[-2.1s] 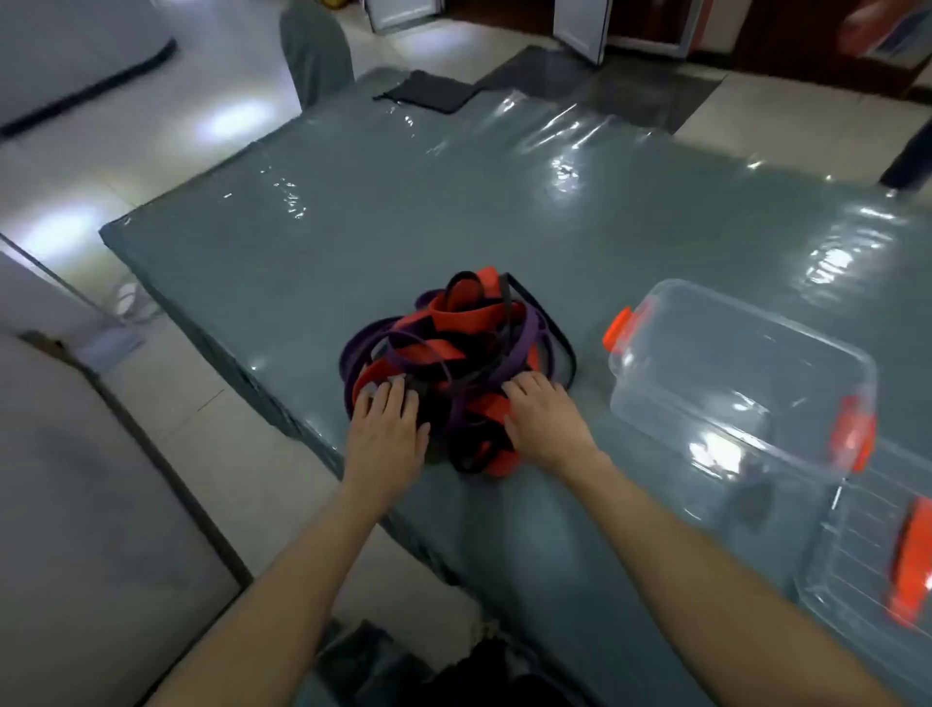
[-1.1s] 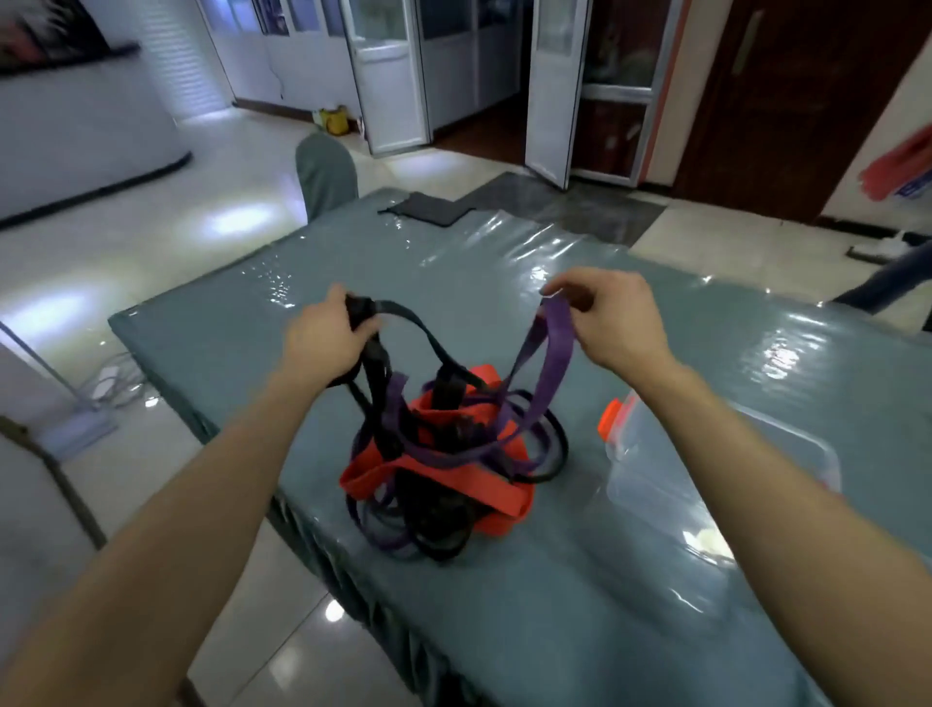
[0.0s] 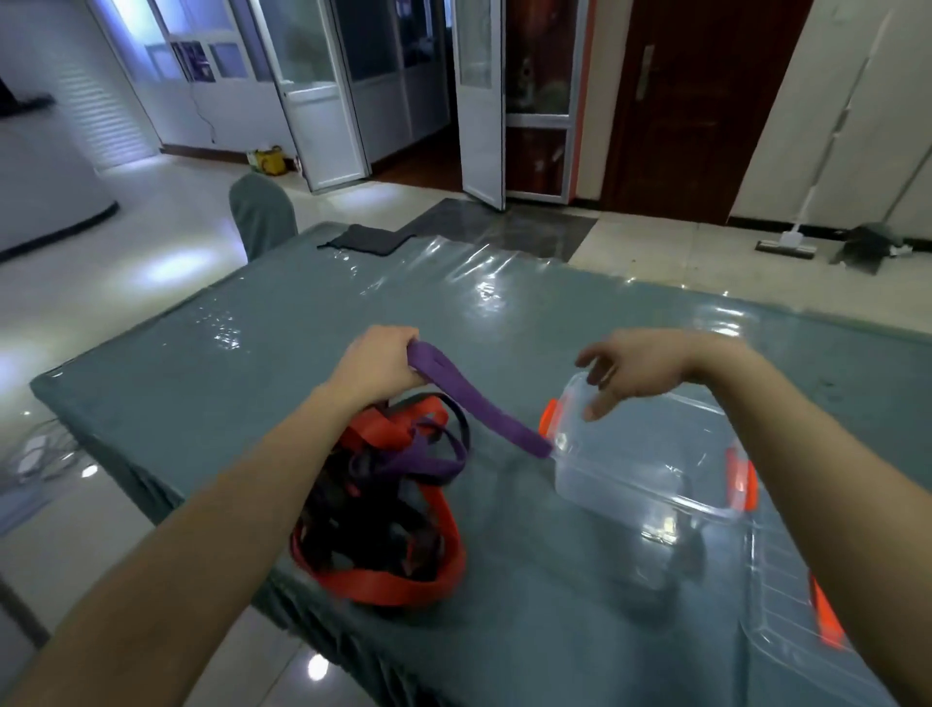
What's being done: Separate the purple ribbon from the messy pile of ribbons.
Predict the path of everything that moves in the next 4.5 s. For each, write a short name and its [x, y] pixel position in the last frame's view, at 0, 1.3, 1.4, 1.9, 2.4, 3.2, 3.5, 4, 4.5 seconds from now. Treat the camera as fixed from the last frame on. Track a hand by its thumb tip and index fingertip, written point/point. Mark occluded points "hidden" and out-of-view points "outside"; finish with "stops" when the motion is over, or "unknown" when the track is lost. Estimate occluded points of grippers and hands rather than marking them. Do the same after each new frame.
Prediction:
purple ribbon: [466, 396] [483, 204] [479, 208] [494, 364] [485, 529] [469, 406] [466, 366] [509, 507] [474, 427]
red ribbon: [408, 510] [396, 437] [401, 416] [422, 455] [415, 426] [411, 401] [388, 395] [407, 431] [394, 427]
black ribbon: [364, 510] [375, 436] [372, 435] [378, 477] [360, 454] [361, 384] [348, 344] [350, 434] [331, 383]
left hand: [435, 377]/[406, 367] [398, 164]/[375, 127] [410, 147]/[393, 99] [424, 340]/[415, 322] [402, 510]/[442, 487] [382, 307]/[378, 296] [337, 220]/[339, 218] [339, 436]/[365, 397] [363, 327]/[355, 314]
right hand: [583, 422]/[578, 365] [554, 230]/[567, 269] [540, 242]/[552, 284] [532, 400]/[537, 420] [501, 483]/[507, 486] [444, 381]/[446, 382] [451, 368]/[474, 383] [480, 536]/[477, 518] [471, 426]/[473, 441]

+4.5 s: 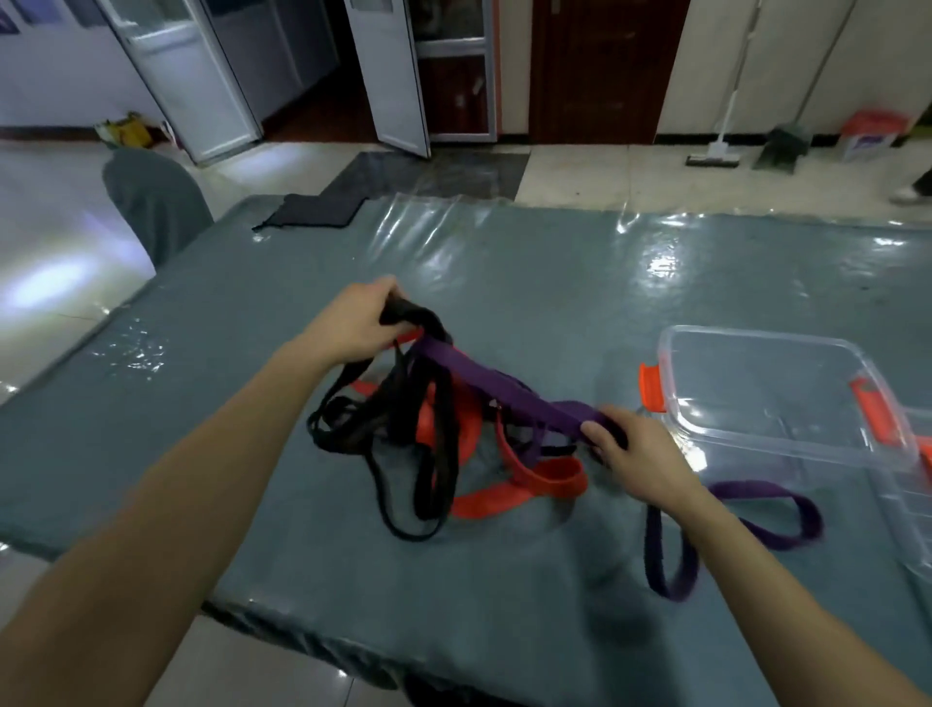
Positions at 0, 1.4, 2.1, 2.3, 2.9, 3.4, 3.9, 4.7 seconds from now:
purple ribbon: [590, 423] [675, 480] [678, 497] [689, 501] [682, 502] [701, 511] [690, 501] [653, 444]
purple ribbon: hidden hidden [496, 354] [496, 354] [496, 354] [496, 354] [492, 399] [525, 404]
red ribbon: [488, 445] [539, 420] [539, 420] [539, 420] [539, 420] [542, 403] [448, 333] [492, 384]
black ribbon: [393, 408] [426, 397] [397, 389] [403, 389] [406, 402] [478, 444] [478, 444] [433, 394]
left hand: [410, 325]/[396, 310] [477, 370]/[479, 342] [463, 443]/[490, 413] [475, 436]/[481, 423] [366, 461]/[372, 445] [568, 426]/[595, 414] [412, 362]/[402, 355] [443, 322]/[437, 301]
right hand: [586, 422]/[594, 439] [639, 483]/[645, 489] [641, 544]/[623, 518] [617, 530]/[629, 514] [627, 578]/[621, 564] [628, 569]/[638, 540] [645, 548]/[645, 532] [620, 431]/[630, 433]

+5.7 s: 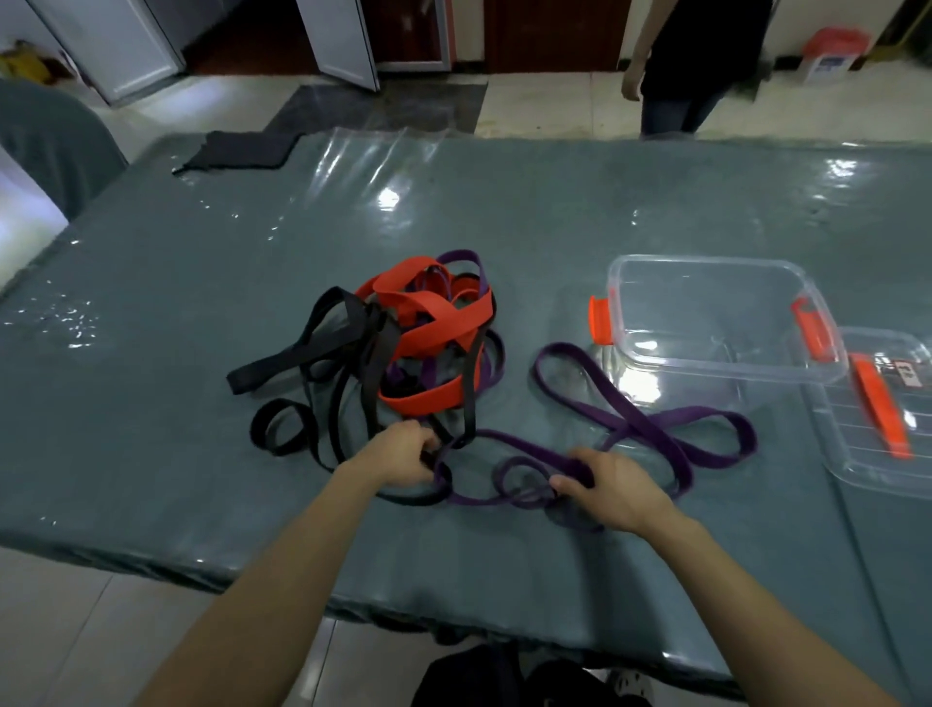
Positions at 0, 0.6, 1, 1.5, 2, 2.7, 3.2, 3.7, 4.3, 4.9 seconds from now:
purple ribbon: [626, 434] [602, 438] [568, 461] [552, 474] [555, 472] [593, 440] [583, 434] [684, 375] [588, 415] [550, 367]
thin black ribbon: [430, 466] [437, 441] [430, 462] [421, 488] [432, 439] [492, 426] [502, 382] [443, 215] [297, 323] [307, 402]
left hand: [439, 475]/[433, 459] [435, 466]/[428, 454] [404, 441]/[394, 425] [379, 512]/[391, 478] [456, 477]/[458, 475] [457, 442]/[483, 418] [481, 381]/[481, 364] [416, 67]/[420, 42] [254, 300]/[238, 288] [466, 377]/[461, 345]
right hand: [550, 475]/[570, 470] [503, 486]/[520, 421] [453, 413]/[438, 370] [456, 436]/[480, 411] [500, 433]/[525, 427] [513, 492]/[547, 504] [590, 461]/[555, 422] [627, 276]/[588, 225] [591, 413]/[561, 383] [573, 380]/[597, 305]

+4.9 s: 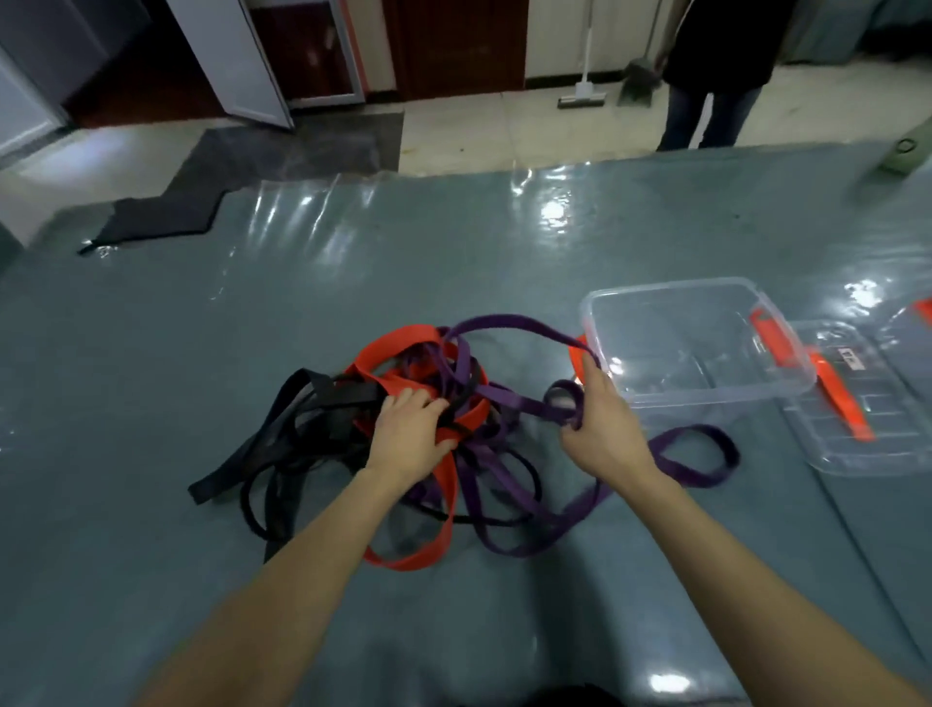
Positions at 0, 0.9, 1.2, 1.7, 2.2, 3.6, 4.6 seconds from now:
purple ribbon: [561, 437] [444, 499] stops
purple ribbon: hidden hidden hidden hidden hidden [110, 58] [204, 116]
red ribbon: [415, 408] [296, 460] [296, 460] [326, 425] [404, 454] [237, 334] [350, 364]
thin black ribbon: [291, 503] [227, 223] [177, 143] [34, 153] [309, 341] [93, 465] [93, 465]
left hand: [458, 438]/[446, 404] [188, 124]/[194, 115] outside outside [271, 414]/[251, 428] outside [225, 120]/[160, 75]
right hand: [571, 429]/[580, 349] [399, 289]/[436, 269] [203, 182]/[210, 156] [302, 267]/[330, 287] [338, 297]/[370, 283] [322, 253]/[319, 154] [293, 105]/[325, 88]

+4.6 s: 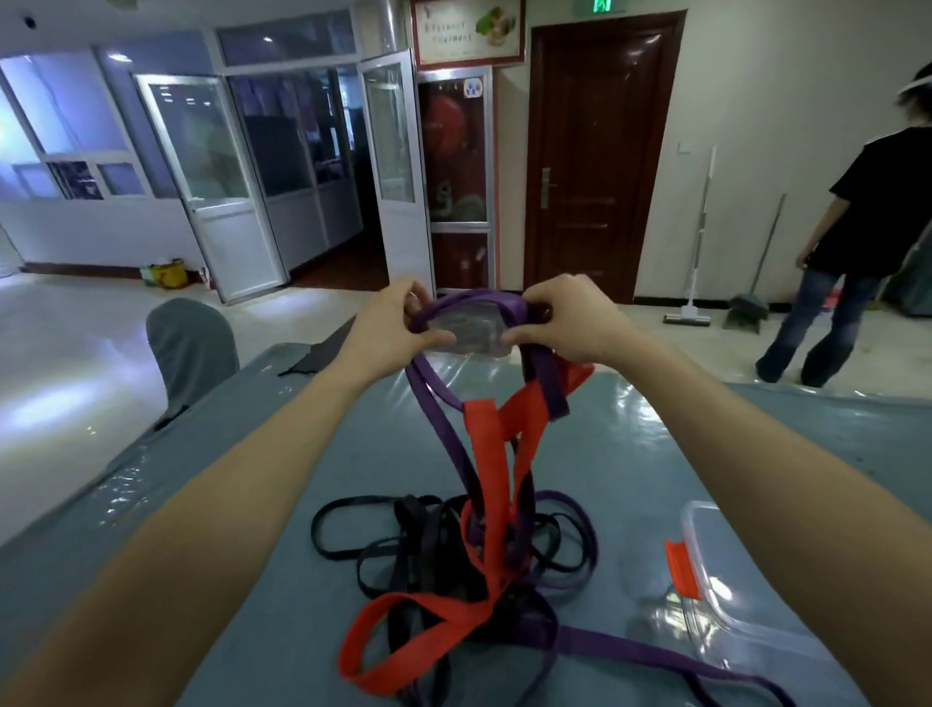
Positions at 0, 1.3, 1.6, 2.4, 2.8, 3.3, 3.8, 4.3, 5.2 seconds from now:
purple ribbon: [466, 350] [511, 437] [515, 450] [551, 423] [551, 484] [581, 561] [546, 438] [550, 514] [496, 624]
red ribbon: [488, 510] [444, 525] [412, 496] [406, 477] [395, 538] [434, 549] [386, 381] [320, 498] [378, 556]
left hand: [454, 339]/[429, 313] [452, 427]/[463, 407] [391, 428]/[386, 387] [319, 369]/[314, 363] [339, 431]/[330, 446] [430, 665]/[427, 625] [323, 263]/[298, 237] [275, 375]/[255, 356] [400, 568]/[399, 546]
right hand: [499, 340]/[518, 332] [533, 376]/[524, 383] [528, 425]/[521, 427] [652, 328]/[640, 362] [601, 410]/[590, 446] [619, 491]/[604, 527] [648, 282]/[633, 305] [621, 368]/[612, 387] [473, 619]/[495, 585]

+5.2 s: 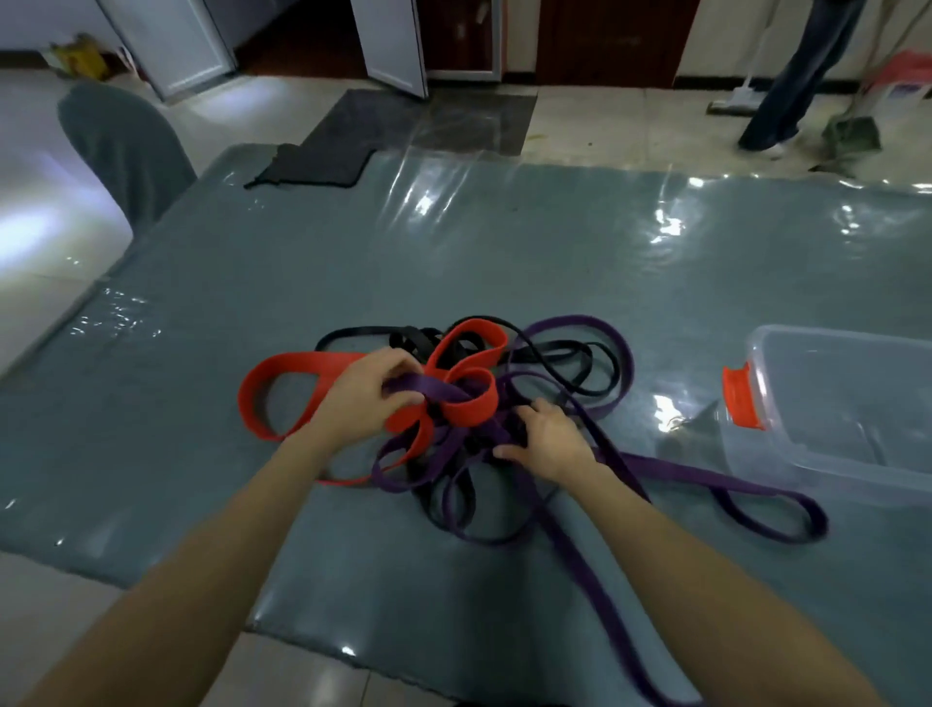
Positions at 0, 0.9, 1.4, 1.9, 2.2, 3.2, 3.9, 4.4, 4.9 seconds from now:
purple ribbon: [524, 452] [589, 411] [590, 314] [656, 356] [640, 327] [885, 367] outside outside outside
red ribbon: [393, 394] [391, 382] [349, 408] [248, 493] [286, 514] [478, 457] stops
left hand: [418, 403]/[416, 382] [381, 330]/[392, 344] [107, 91]/[121, 78] outside [168, 71]/[192, 80] [774, 366]/[806, 231] outside outside outside
right hand: [499, 446]/[520, 413] [534, 345]/[543, 306] [584, 195]/[599, 214] [637, 165]/[655, 214] [604, 158]/[616, 178] outside outside unknown

